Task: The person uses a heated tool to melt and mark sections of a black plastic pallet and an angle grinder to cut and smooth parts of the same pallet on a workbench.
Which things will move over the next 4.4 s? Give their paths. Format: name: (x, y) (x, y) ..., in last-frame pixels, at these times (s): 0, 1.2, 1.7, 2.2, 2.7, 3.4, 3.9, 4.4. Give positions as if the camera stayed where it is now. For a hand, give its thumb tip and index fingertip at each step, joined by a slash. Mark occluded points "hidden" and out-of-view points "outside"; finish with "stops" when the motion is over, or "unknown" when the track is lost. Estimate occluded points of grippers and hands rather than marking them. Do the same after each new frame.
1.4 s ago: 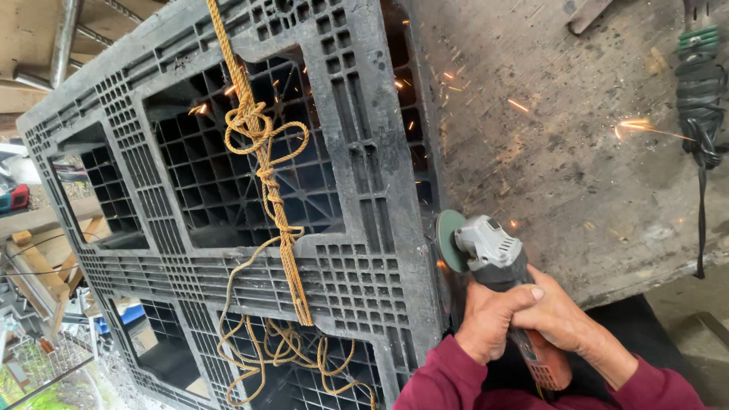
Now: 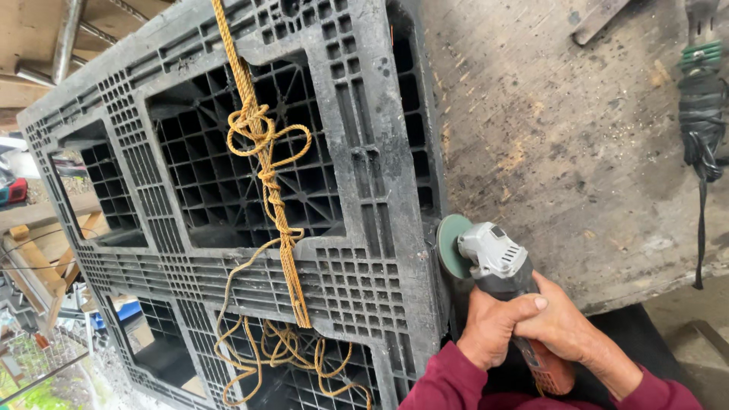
angle grinder with green disc: (508, 289) (510, 289) (514, 309) (528, 311) (519, 278) (525, 310) (536, 318) (533, 359)
left hand: (539, 304)/(528, 269) (545, 299)/(531, 271) (550, 314)/(533, 287) (562, 315)/(544, 292) (559, 286)/(538, 255) (562, 312)/(540, 283) (575, 322)/(554, 297) (570, 392)/(554, 356)
right hand: (511, 322)/(507, 281) (521, 321)/(506, 280) (530, 341)/(510, 300) (542, 340)/(517, 299) (526, 309)/(516, 267) (538, 340)/(512, 298) (557, 348)/(529, 310) (533, 391)/(527, 345)

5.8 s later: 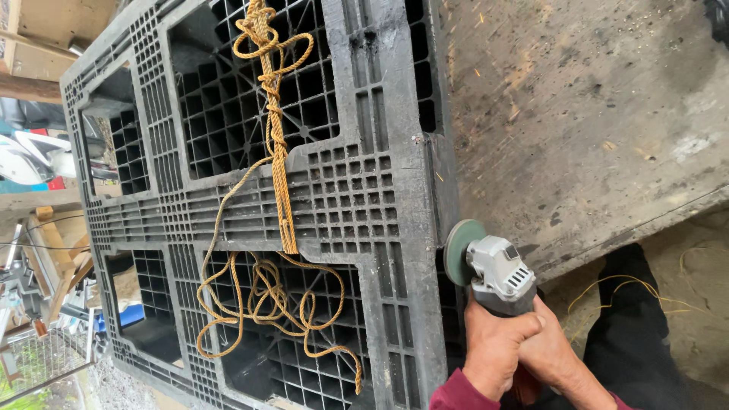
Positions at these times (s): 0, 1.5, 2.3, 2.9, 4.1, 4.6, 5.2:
angle grinder with green disc: (506, 298) (501, 308) (606, 301) (553, 273) (534, 262) (530, 256) (533, 256)
left hand: (538, 321)/(510, 279) (541, 326)/(511, 287) (686, 328)/(632, 285) (589, 283)/(545, 255) (552, 258)/(518, 246) (550, 252)/(509, 238) (549, 251)/(513, 237)
right hand: (492, 335)/(501, 295) (492, 341)/(498, 296) (633, 334)/(622, 268) (638, 292)/(561, 223) (608, 274)/(534, 222) (598, 268)/(525, 216) (600, 266)/(531, 215)

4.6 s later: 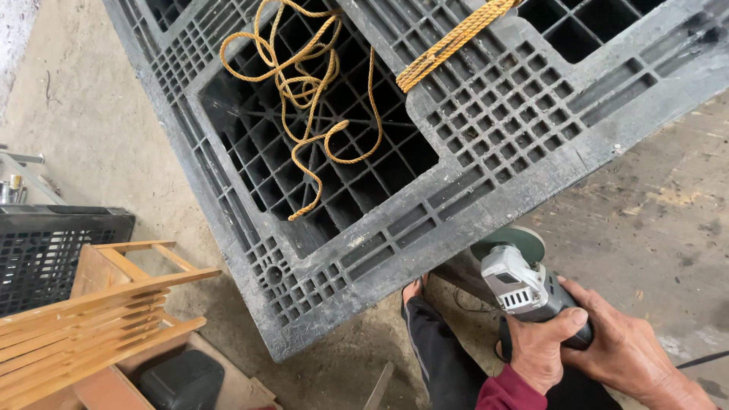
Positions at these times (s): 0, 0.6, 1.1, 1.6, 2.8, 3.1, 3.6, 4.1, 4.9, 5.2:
angle grinder with green disc: (539, 298) (538, 300) (538, 300) (537, 302) (533, 296) (533, 311) (541, 300) (539, 299) (551, 297) (556, 298)
left hand: (579, 317)/(550, 278) (577, 316)/(552, 280) (578, 315)/(551, 278) (581, 315)/(555, 279) (576, 305)/(546, 272) (573, 326)/(538, 286) (582, 315)/(552, 282) (581, 313)/(560, 286) (599, 312)/(568, 278) (600, 315)/(571, 277)
right hand: (555, 345)/(561, 276) (555, 345)/(561, 279) (554, 347)/(559, 280) (559, 348)/(561, 280) (559, 344)/(557, 274) (567, 363)/(563, 288) (570, 345)/(572, 275) (572, 360)/(570, 285) (579, 346)/(579, 275) (582, 348)/(583, 275)

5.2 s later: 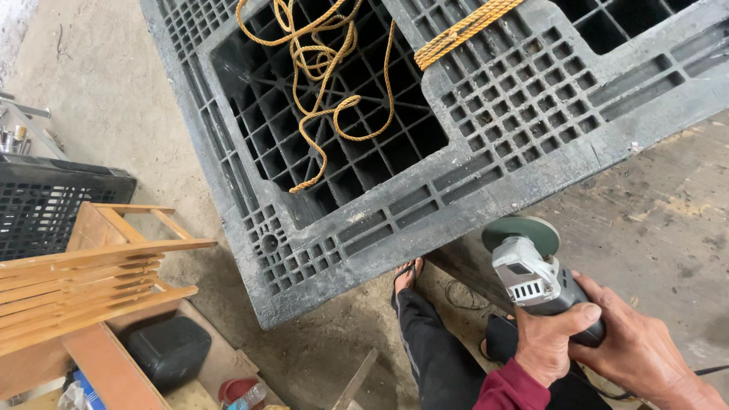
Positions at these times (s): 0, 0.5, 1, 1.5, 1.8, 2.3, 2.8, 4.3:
angle grinder with green disc: (548, 293) (562, 291) (551, 293) (545, 289) (549, 288) (575, 294) (564, 297) (569, 304)
left hand: (591, 312)/(566, 273) (603, 323)/(585, 291) (573, 330)/(560, 285) (565, 328)/(554, 280) (574, 324)/(557, 271) (594, 331)/(575, 271) (588, 340)/(576, 286) (589, 346)/(574, 290)
right hand: (567, 345)/(577, 274) (579, 347)/(601, 277) (566, 358)/(582, 284) (562, 343)/(580, 274) (569, 345)/(586, 273) (599, 350)/(616, 281) (593, 353)/(604, 284) (602, 361)/(610, 297)

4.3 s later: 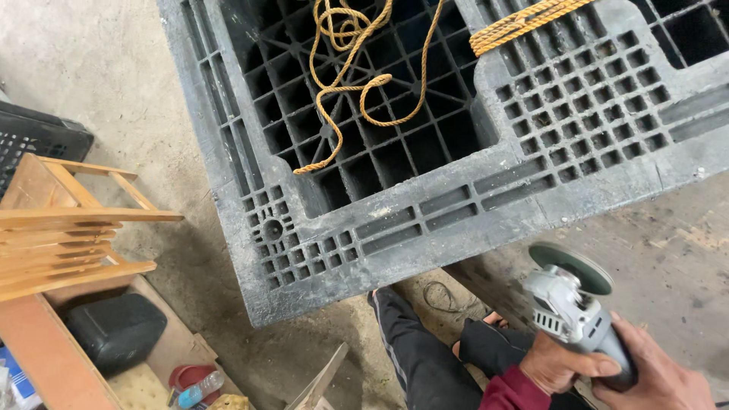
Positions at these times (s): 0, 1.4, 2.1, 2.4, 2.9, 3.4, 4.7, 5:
angle grinder with green disc: (582, 323) (621, 322) (604, 319) (593, 305) (570, 310) (575, 313) (663, 383) outside
left hand: (615, 372)/(594, 311) (664, 363)/(644, 314) (652, 356)/(632, 310) (641, 348)/(620, 305) (623, 347)/(601, 308) (636, 345)/(611, 303) outside outside
right hand: (603, 382)/(620, 319) (649, 364)/(658, 300) (630, 364)/(637, 296) (625, 359)/(629, 289) (603, 368)/(604, 295) (602, 371)/(603, 300) outside/(565, 369) outside/(590, 406)

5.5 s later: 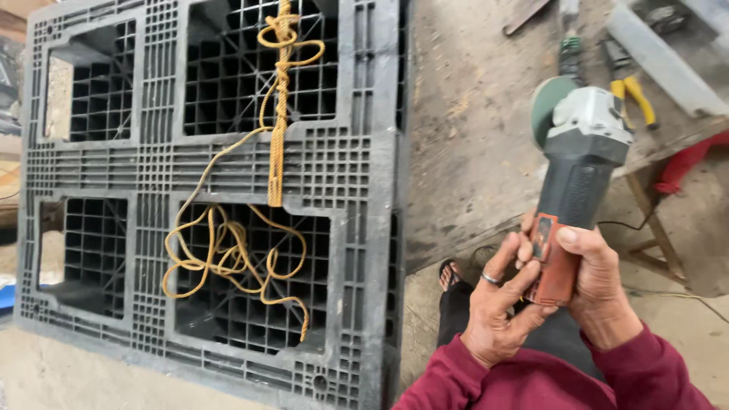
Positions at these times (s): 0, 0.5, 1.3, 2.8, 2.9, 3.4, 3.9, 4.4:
angle grinder with green disc: (575, 182) (716, 167) (685, 246) outside outside outside outside outside
left hand: (551, 308)/(542, 265) (700, 332)/(631, 243) (702, 291)/(693, 270) outside outside outside outside/(712, 155) (702, 202)/(684, 190)
right hand: (566, 231)/(530, 221) (667, 234)/(631, 209) (590, 295)/(630, 272) outside outside outside outside (728, 216)/outside

